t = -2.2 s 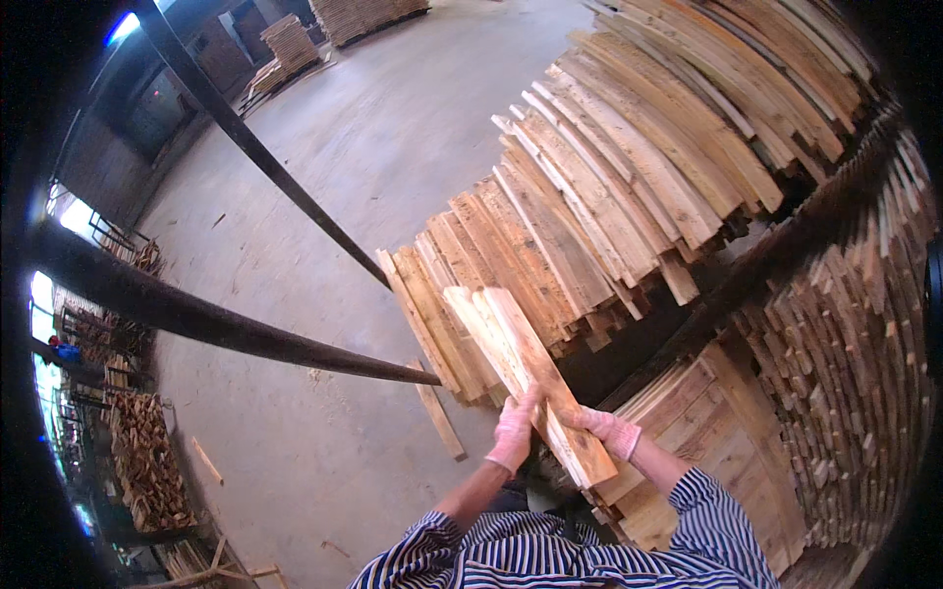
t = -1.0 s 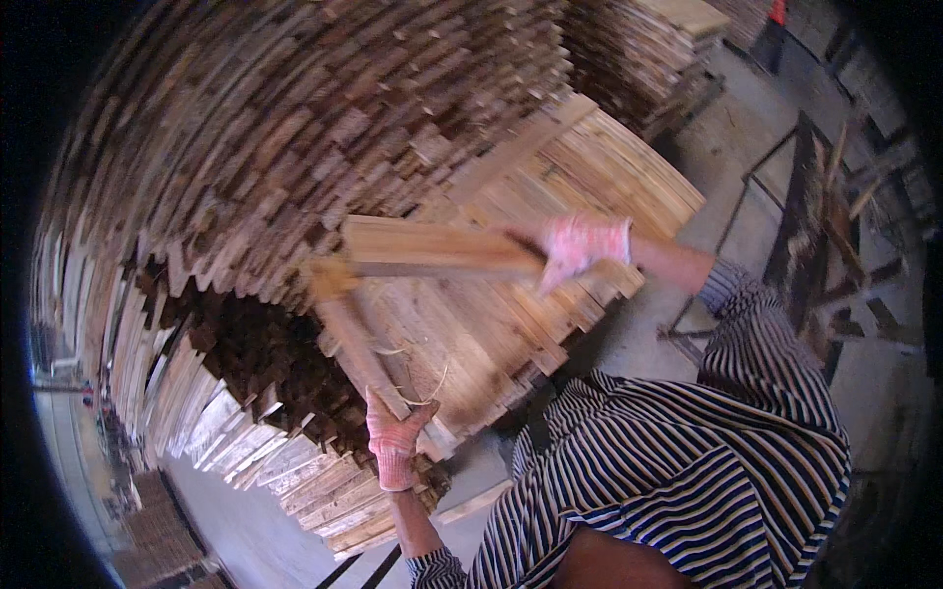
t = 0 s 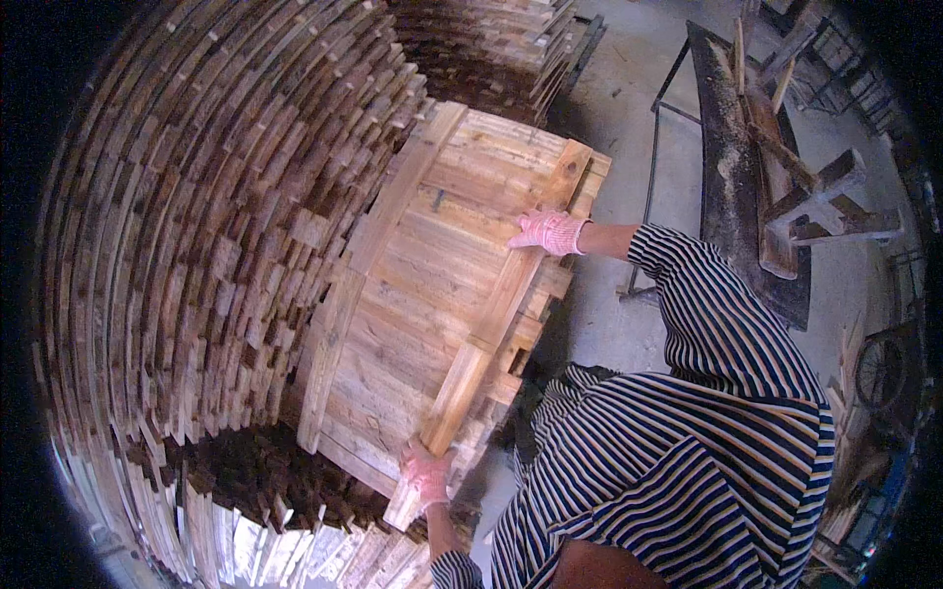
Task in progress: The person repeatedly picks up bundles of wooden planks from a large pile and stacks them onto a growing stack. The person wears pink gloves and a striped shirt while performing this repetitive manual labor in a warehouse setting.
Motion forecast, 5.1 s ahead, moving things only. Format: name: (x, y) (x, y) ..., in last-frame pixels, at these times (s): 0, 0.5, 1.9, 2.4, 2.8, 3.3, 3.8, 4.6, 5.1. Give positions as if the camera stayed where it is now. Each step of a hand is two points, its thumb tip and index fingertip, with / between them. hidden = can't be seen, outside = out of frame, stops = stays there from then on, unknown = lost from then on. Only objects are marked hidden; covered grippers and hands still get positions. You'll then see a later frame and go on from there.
bundle of pale wooden planks: (446, 420) (422, 393) (433, 447) stops
orange-brown wooden plank: (533, 243) (548, 229) stops
bundle of yellowish wooden planks: hidden hidden outside outside outside outside outside (280, 465) (378, 336)
wide pale wooden plank: hidden hidden hidden hidden hidden hidden (318, 573) (316, 436) (370, 457)
left hand: (454, 455)/(416, 436) (438, 412)/(407, 402) (422, 556)/(443, 578) (440, 568)/(460, 584) (438, 561)/(452, 563) (395, 569)/(395, 560) (320, 576)/(309, 546) (311, 423)/(309, 426) (369, 437)/(345, 455)
right hand: (523, 252)/(517, 232) (521, 266)/(482, 234) (401, 415)/(364, 394) (385, 470)/(355, 465) (389, 493)/(363, 483) (395, 554)/(383, 534) (378, 531)/(339, 503) (349, 421)/(339, 363) (426, 317)/(413, 279)

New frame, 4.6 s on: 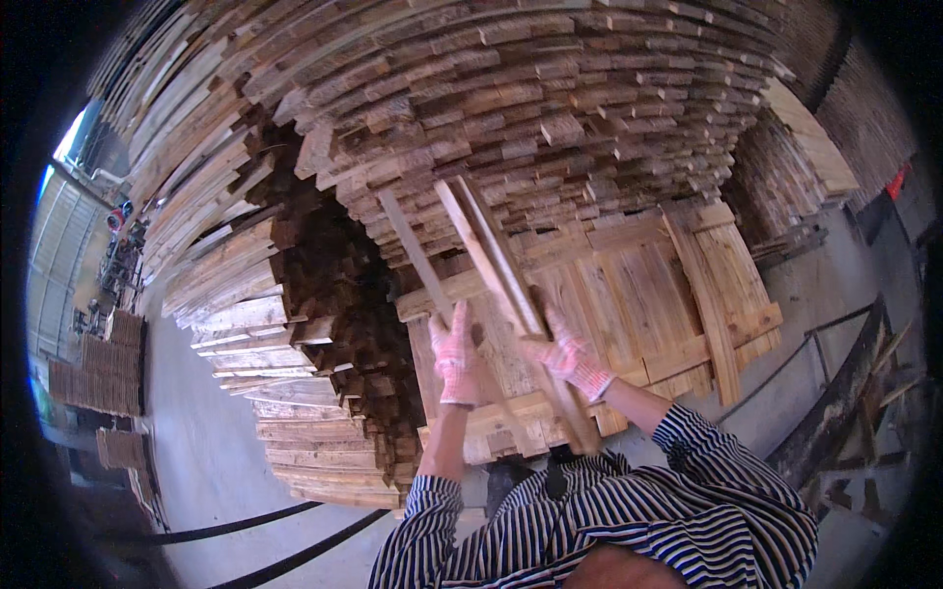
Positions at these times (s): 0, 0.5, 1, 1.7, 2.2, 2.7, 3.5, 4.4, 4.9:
bundle of yellowish wooden planks: (516, 309) (609, 306) (507, 334) (643, 304) (714, 311) outside hidden hidden hidden
wide pale wooden plank: (446, 317) (436, 372) (402, 373) (456, 360) hidden hidden (401, 369) (421, 370) hidden
narrow wooden plank: (707, 302) (707, 302) (707, 302) (707, 302) (707, 302) (707, 302) (665, 282) (463, 345) (476, 333)
left hand: (463, 304)/(442, 303) (451, 359)/(412, 353) (411, 354)/(381, 350) (424, 340)/(417, 333) (550, 350)/(550, 342) (635, 412)/(637, 408) (398, 344)/(404, 335) (429, 338)/(432, 338) (358, 464)/(358, 483)
right hand: (519, 335)/(540, 287) (604, 322)/(621, 289) (499, 364)/(513, 326) (625, 308)/(638, 279) (702, 327)/(716, 311) outside (677, 303)/(691, 276) (409, 354)/(409, 321) (373, 430)/(394, 418)

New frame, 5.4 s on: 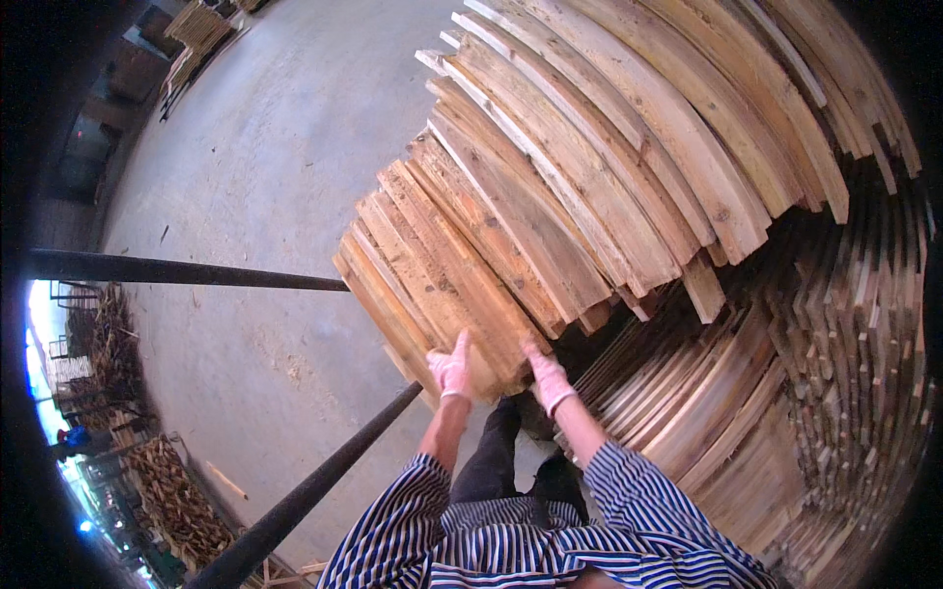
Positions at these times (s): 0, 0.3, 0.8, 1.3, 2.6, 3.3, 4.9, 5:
bundle of wide wooden planks: (449, 287) (432, 291) (485, 356) (697, 451) (751, 561) (702, 487) (734, 491) (734, 491)
left hand: (465, 334)/(436, 350) (405, 335)/(422, 333) (458, 347)/(480, 343) (558, 414)/(570, 354) (748, 523)/(744, 518) (716, 426)/(712, 412) (682, 338)/(668, 329) (689, 345)/(674, 334)
right hand: (524, 344)/(527, 349) (499, 356)/(490, 352) (527, 418)/(531, 387) (666, 525)/(689, 432) (754, 541)/(764, 542) (727, 521)/(750, 513) (720, 473)/(739, 463) (722, 476)/(742, 468)

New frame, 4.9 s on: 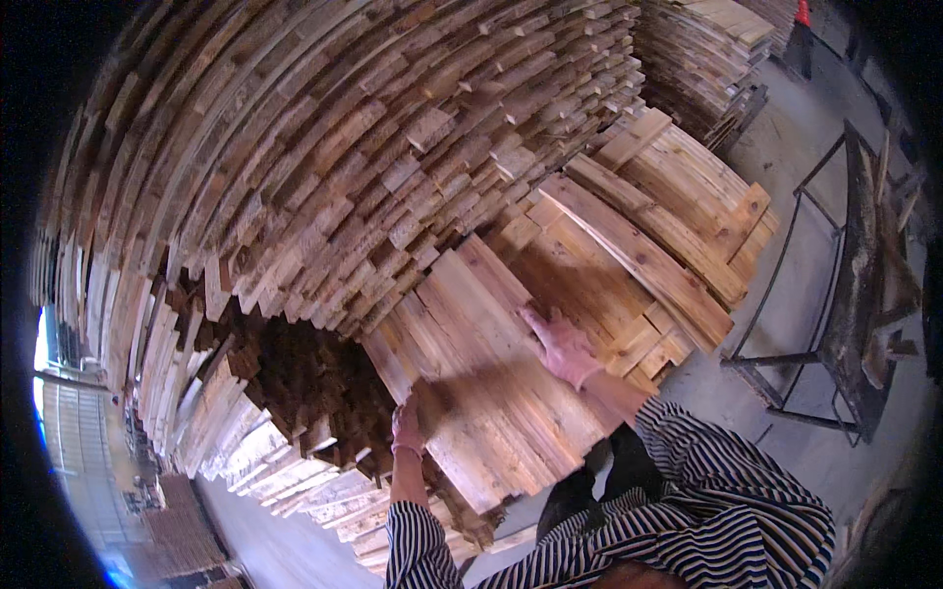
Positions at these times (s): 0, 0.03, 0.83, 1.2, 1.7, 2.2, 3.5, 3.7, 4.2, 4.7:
reddish knotty wooden plank: (641, 258) (641, 258) (618, 270) (573, 301) (573, 301) (573, 301) hidden hidden hidden hidden
tan wooden plank: (659, 225) (659, 225) (659, 225) (659, 225) (659, 225) (626, 259) hidden hidden hidden hidden
bundle of tan wooden planks: hidden hidden hidden hidden hidden hidden (230, 463) (255, 471) (348, 369) (563, 342)
left hand: (415, 392)/(423, 393) (419, 387)/(425, 389) (416, 389)/(428, 390) (417, 384)/(431, 383) (420, 380)/(435, 379) (439, 410)/(434, 394) (236, 461)/(255, 428) (252, 464)/(261, 434) (380, 367)/(393, 343) (526, 299)/(551, 292)
right hand: (534, 340)/(531, 307) (538, 336)/(535, 304) (581, 279)/(586, 246) (614, 262)/(614, 226) (592, 265)/(596, 247) (607, 271)/(600, 241) (311, 442)/(262, 398) (396, 456)/(337, 405) (416, 423)/(419, 343) (633, 250)/(641, 218)

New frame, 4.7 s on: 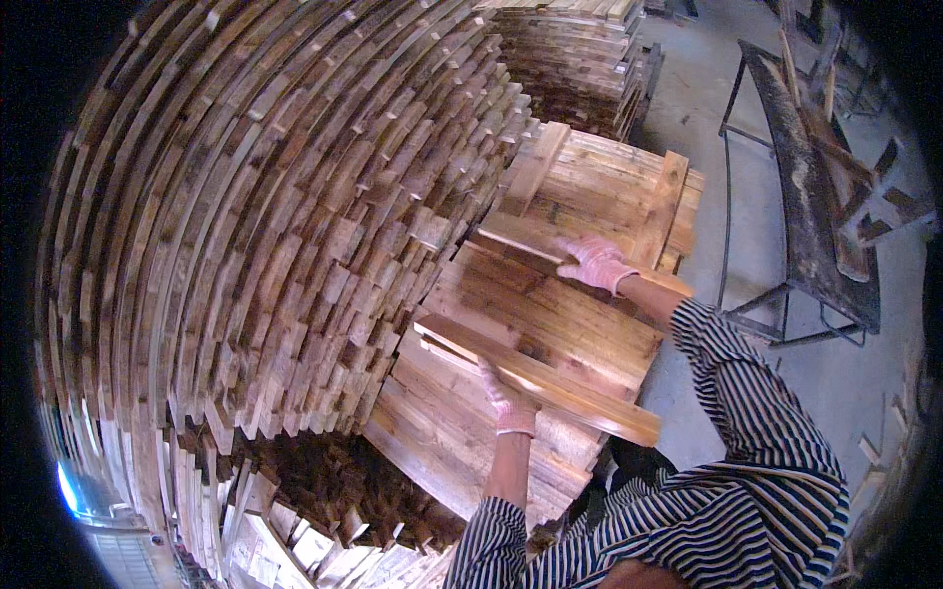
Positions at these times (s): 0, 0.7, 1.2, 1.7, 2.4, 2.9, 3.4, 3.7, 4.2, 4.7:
bundle of tan wooden planks: (533, 380) (574, 318) (593, 200) (596, 217) (599, 245) hidden hidden hidden hidden hidden
small bundle of wooden planks: hidden hidden hidden hidden hidden hidden (337, 586) (338, 569) (362, 551) (525, 374)
left hand: (490, 352)/(514, 336) (513, 307)/(536, 296) (624, 307)/(574, 270) (597, 355)/(557, 312) (406, 430)/(376, 402) (353, 529)/(327, 516) (373, 568)/(341, 572) (340, 559)/(338, 553) (351, 570)/(352, 536) (486, 386)/(515, 355)
right hand: (573, 271)/(571, 238) (584, 248)/(579, 222) (610, 230)/(601, 202) (593, 235)/(588, 216) (510, 427)/(499, 391) (421, 531)/(390, 511) (389, 552)/(344, 555) (329, 518)/(309, 527) (434, 540)/(387, 511) (550, 375)/(537, 330)

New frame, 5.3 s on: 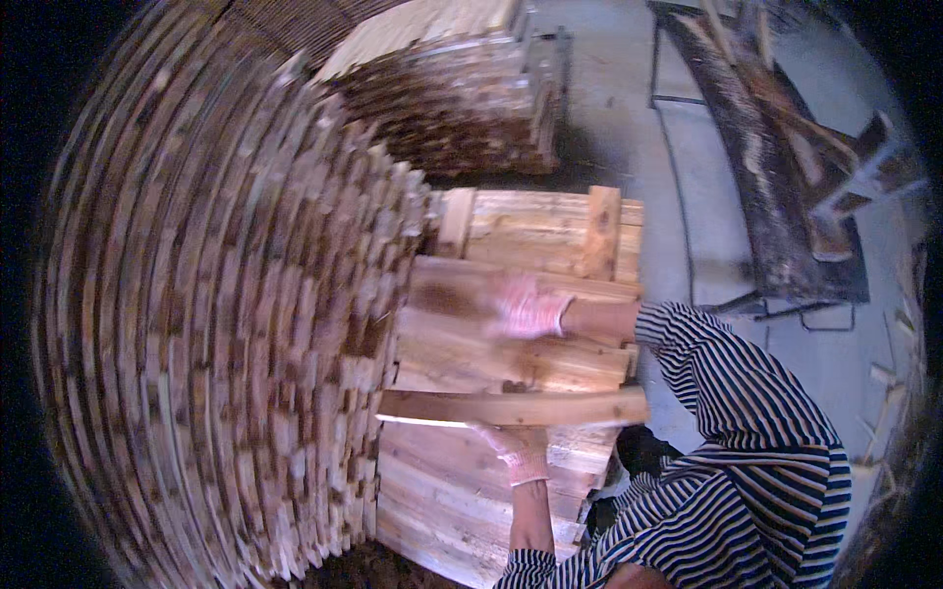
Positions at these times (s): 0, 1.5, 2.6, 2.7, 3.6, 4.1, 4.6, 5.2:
small bundle of wooden planks: (511, 408) (514, 262) hidden hidden hidden hidden hidden hidden
bundle of long wooden planks: hidden hidden outside outside outside outside (330, 532) (551, 385)
light wooden plank: hidden hidden hidden hidden hidden hidden (381, 510) (553, 217)
left hand: (467, 417)/(492, 385) (472, 478)/(433, 480) outside outside outside outside (421, 530)/(399, 514) (503, 382)/(527, 353)
right hand: (499, 329)/(489, 296) (523, 239)/(513, 221) outside outside outside outside/(452, 584) (452, 535)/(406, 491) (545, 245)/(535, 213)

